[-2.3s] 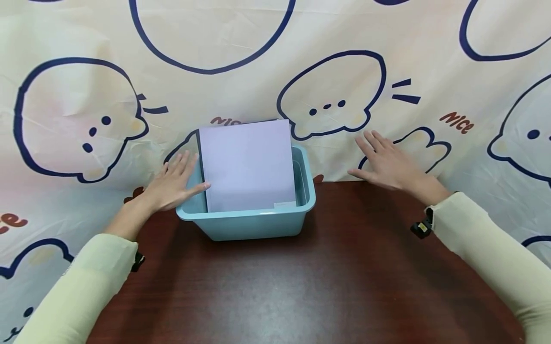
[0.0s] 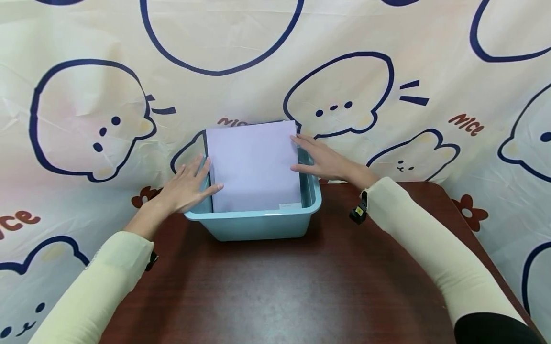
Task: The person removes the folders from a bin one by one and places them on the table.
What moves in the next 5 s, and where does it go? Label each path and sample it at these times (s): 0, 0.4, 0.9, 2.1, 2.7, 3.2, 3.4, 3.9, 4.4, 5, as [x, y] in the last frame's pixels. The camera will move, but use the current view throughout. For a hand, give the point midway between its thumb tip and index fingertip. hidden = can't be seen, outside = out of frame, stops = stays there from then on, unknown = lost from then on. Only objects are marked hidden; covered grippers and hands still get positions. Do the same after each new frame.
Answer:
light purple folder: [254, 167] [254, 167] [254, 167] [259, 167] [264, 163] [268, 156] [271, 151] [281, 131] [298, 109] [319, 96]
right hand: [286, 152] [282, 150] [279, 148] [275, 151] [282, 146] [290, 134] [293, 128] [311, 110] [336, 94] [365, 88]

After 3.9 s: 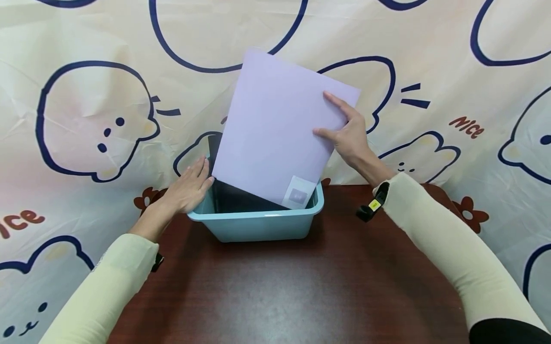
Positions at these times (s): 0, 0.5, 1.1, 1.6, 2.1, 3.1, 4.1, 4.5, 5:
light purple folder: [284, 133] [301, 111] [322, 98] [346, 98] [370, 113] [417, 151] [440, 192] [440, 206] [447, 219]
right hand: [314, 112] [339, 96] [368, 90] [394, 89] [417, 96] [456, 119] [461, 151] [458, 164] [454, 179]

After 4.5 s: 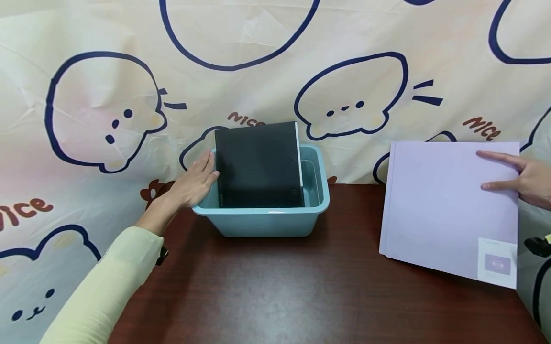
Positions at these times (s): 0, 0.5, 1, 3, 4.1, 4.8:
light purple folder: [450, 210] [457, 224] [459, 229] [452, 234] [458, 237] [458, 237]
right hand: [472, 167] [466, 183] [463, 193] [453, 203] [429, 171] [407, 162]

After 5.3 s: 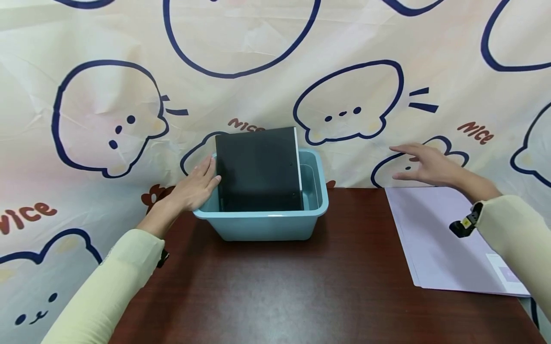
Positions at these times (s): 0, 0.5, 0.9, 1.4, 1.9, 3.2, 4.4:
right hand: [386, 163] [370, 162] [360, 159] [348, 156] [334, 152] [302, 143] [285, 143]

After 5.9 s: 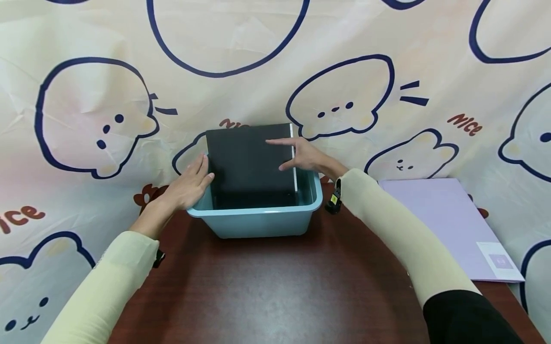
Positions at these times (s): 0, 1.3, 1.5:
black folder: [252, 167] [279, 139] hidden
right hand: [267, 156] [302, 117] unknown

